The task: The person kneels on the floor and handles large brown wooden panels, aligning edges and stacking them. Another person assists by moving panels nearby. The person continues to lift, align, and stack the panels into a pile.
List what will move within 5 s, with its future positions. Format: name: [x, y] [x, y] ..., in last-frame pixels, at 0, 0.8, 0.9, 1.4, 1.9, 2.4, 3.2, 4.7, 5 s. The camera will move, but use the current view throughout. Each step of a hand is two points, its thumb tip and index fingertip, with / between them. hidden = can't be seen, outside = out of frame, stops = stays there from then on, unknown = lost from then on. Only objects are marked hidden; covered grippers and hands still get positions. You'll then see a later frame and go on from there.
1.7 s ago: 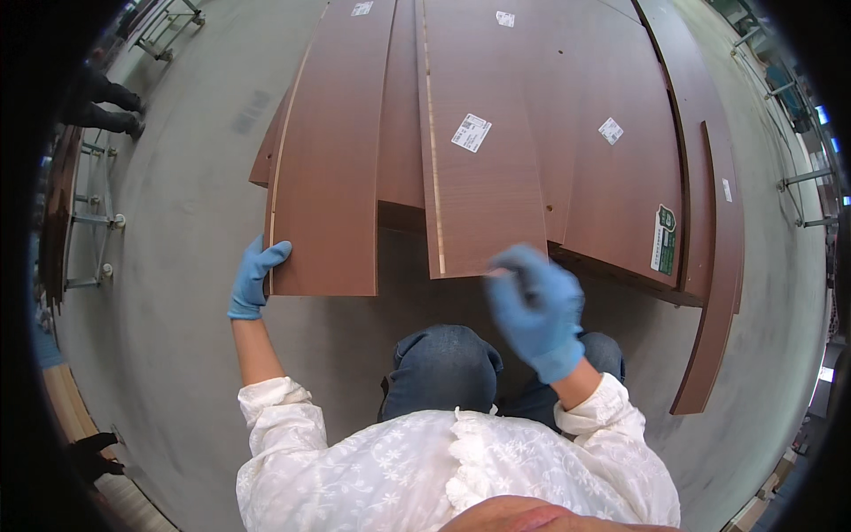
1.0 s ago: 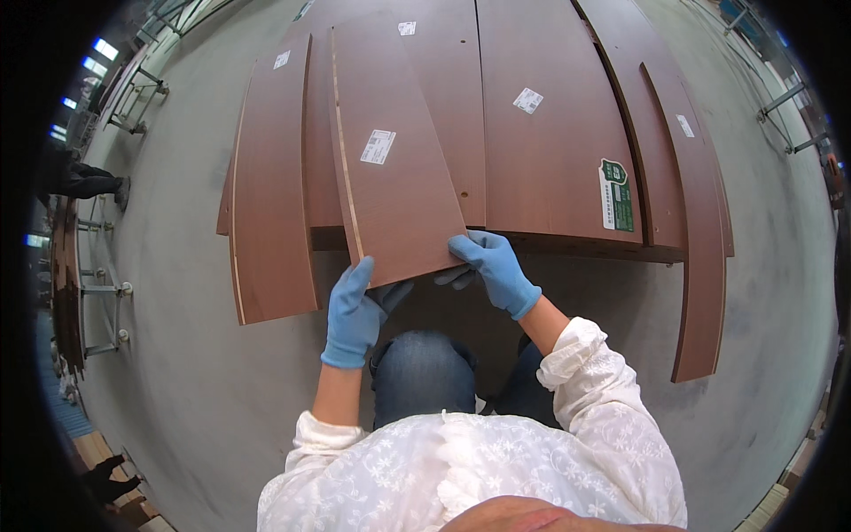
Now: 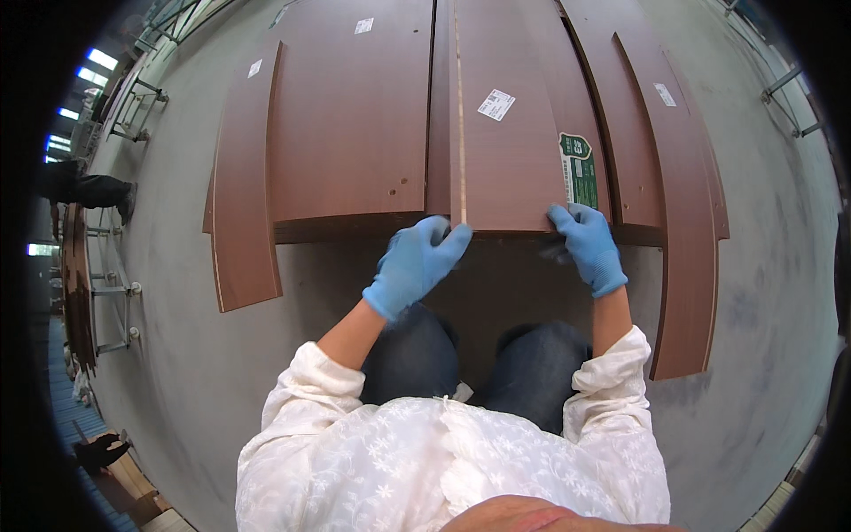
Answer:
short brown wooden panel with groove and white label: [505, 96] [509, 99] [508, 98] [507, 97] [504, 97] [505, 106] [496, 130] [494, 136] [496, 137]
left hand: [467, 230]/[454, 233] [496, 223]/[507, 181] [496, 222]/[506, 180] [495, 222]/[503, 179] [493, 224]/[501, 179] [454, 208]/[452, 167] [439, 221]/[444, 177] unknown
right hand: [559, 208]/[556, 219] [519, 153]/[549, 120] [518, 152]/[549, 120] [515, 152]/[546, 117] [513, 152]/[542, 118] [512, 151]/[539, 116] [482, 223]/[491, 177] [486, 216]/[489, 178] [485, 215]/[488, 177]

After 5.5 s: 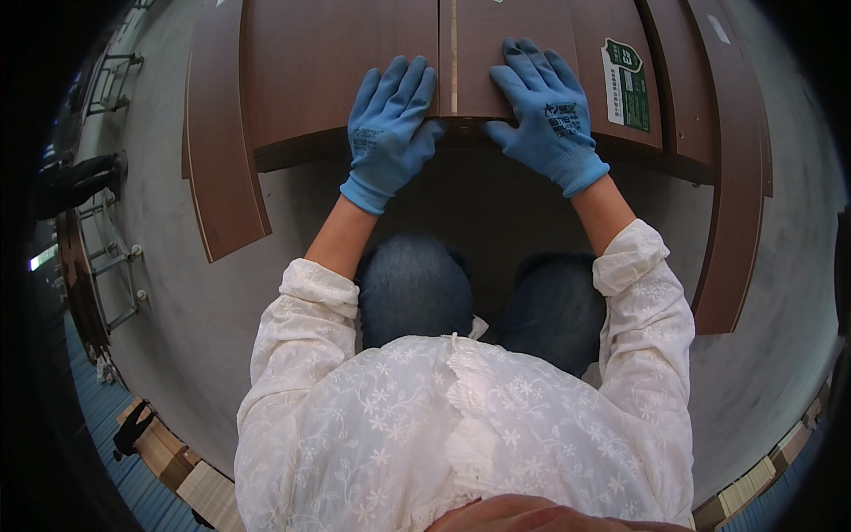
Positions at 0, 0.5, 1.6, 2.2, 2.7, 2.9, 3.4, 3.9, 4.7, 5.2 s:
short brown wooden panel with groove and white label: [507, 24] [507, 27] [508, 26] [507, 32] [508, 31] [508, 33] outside outside [503, 19] [507, 26]
right hand: [491, 115]/[497, 69] [491, 115]/[496, 68] [495, 116]/[499, 72] [545, 122]/[545, 85] [562, 123]/[568, 77] [561, 122]/[568, 75] [575, 43]/[592, 16] outside [539, 127]/[546, 83] [546, 126]/[543, 83]

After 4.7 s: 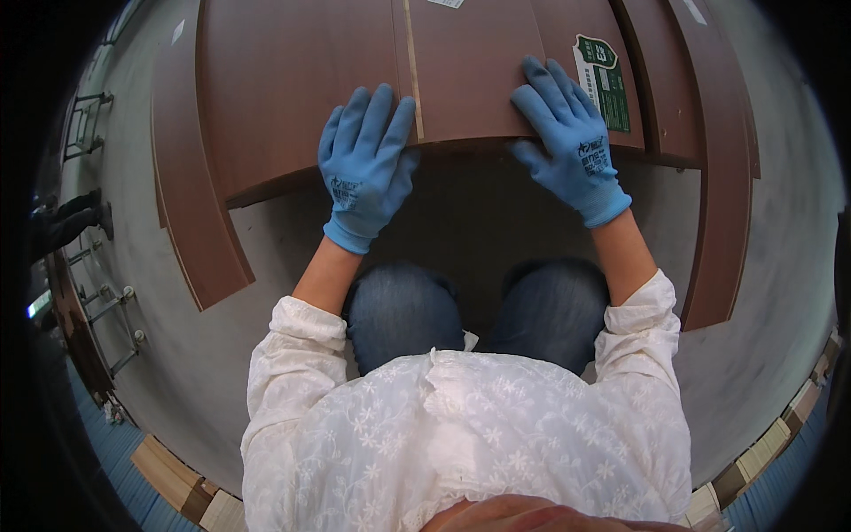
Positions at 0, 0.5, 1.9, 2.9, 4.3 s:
right hand: [515, 139]/[518, 93] [522, 136]/[516, 93] [532, 133]/[517, 92] [519, 134]/[516, 91] [515, 134]/[516, 92]

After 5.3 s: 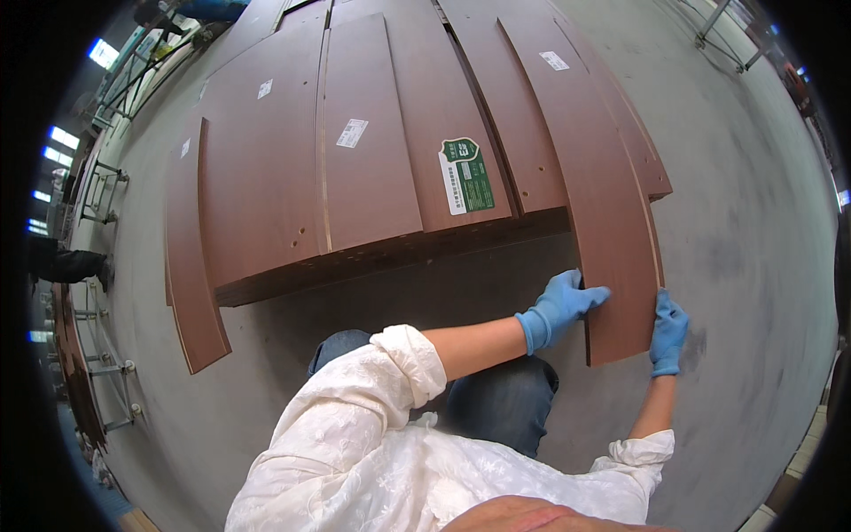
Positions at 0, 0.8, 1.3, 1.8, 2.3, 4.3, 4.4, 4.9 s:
long brown wooden panel with groove: [185, 239] [185, 239] [185, 239] [185, 239] [185, 239] [294, 157] [280, 161] [235, 178]
long brown wooden panel with groove: [596, 166] [478, 134] [470, 135] [541, 127] [577, 131] [571, 126] stops
left hand: [606, 287]/[599, 284] [476, 219]/[484, 211] [476, 218]/[477, 214] [543, 215]/[536, 215] [430, 204]/[432, 189] [240, 231]/[274, 228] [231, 238]/[264, 236] [201, 274]/[230, 269]
right hand: [661, 290]/[661, 321] [570, 213]/[569, 252] [564, 216]/[560, 253] [618, 228]/[612, 261] [644, 234]/[644, 264] [398, 245]/[395, 187] [382, 252]/[385, 198] [407, 240]/[438, 209]

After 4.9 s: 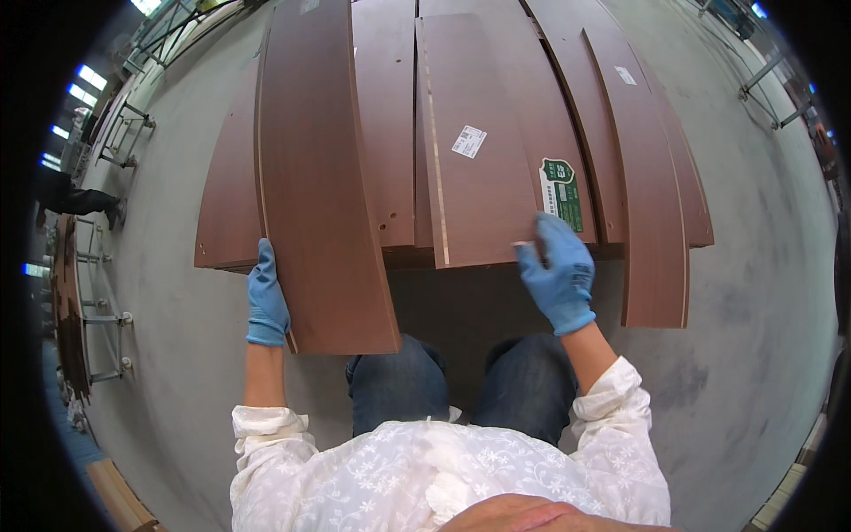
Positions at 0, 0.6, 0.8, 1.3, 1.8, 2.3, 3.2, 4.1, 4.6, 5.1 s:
short brown wooden panel with groove and white label: [477, 134] [478, 134] [482, 137] [524, 134] [656, 170] [658, 182] [649, 183] stops
long brown wooden panel with groove: [314, 144] [341, 146] [346, 147] [358, 131] [463, 132] [490, 125] [522, 119] [533, 121] [542, 115] [543, 114]
left hand: [265, 240]/[292, 240] [282, 243]/[310, 253] [285, 245]/[312, 250] [291, 234]/[320, 243] [382, 195]/[399, 214] [420, 159]/[427, 186] [468, 158]/[448, 172] [482, 125]/[454, 102] [490, 126]/[465, 102] [489, 126]/[465, 100]
right hand: [508, 247]/[537, 224] [531, 228]/[504, 239] [534, 241]/[510, 243] [582, 267]/[574, 266] [680, 293]/[674, 277] [665, 296]/[656, 296] [500, 260]/[519, 208] [502, 255]/[524, 210] [512, 253]/[533, 210] [511, 253]/[535, 212]

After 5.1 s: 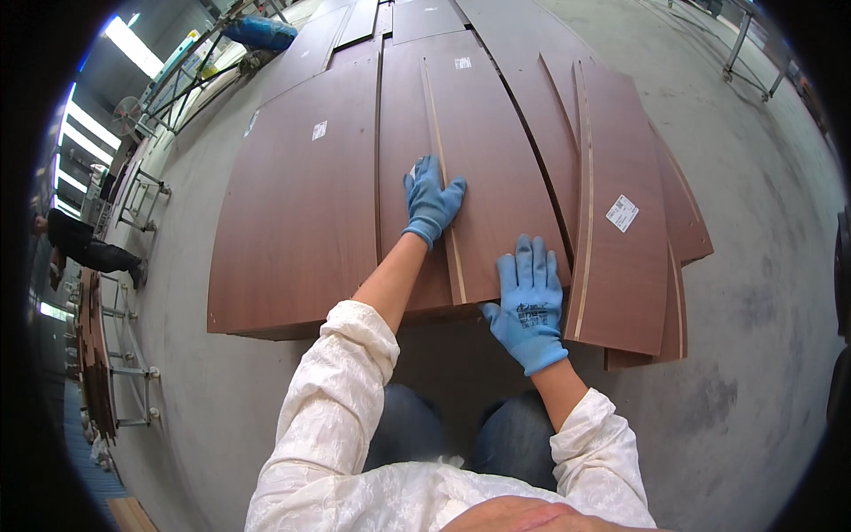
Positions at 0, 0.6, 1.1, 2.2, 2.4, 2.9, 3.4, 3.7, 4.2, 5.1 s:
long brown wooden panel with groove: [493, 162] [492, 162] [477, 164] [445, 170] [443, 171] [438, 181] [438, 191] [437, 195] [433, 204] [437, 230]
left hand: [459, 181]/[434, 159] [436, 177]/[437, 165] [422, 185]/[434, 162] [399, 195]/[409, 170] [395, 195]/[405, 171] [395, 191]/[402, 169] stops
right hand: [490, 304]/[506, 260] [488, 302]/[495, 256] [462, 306]/[466, 262] [444, 307]/[441, 264] [442, 306]/[439, 264] [436, 304]/[433, 264] [435, 300]/[434, 263] [436, 300]/[433, 262] [435, 300]/[433, 262] [688, 312]/[706, 301]

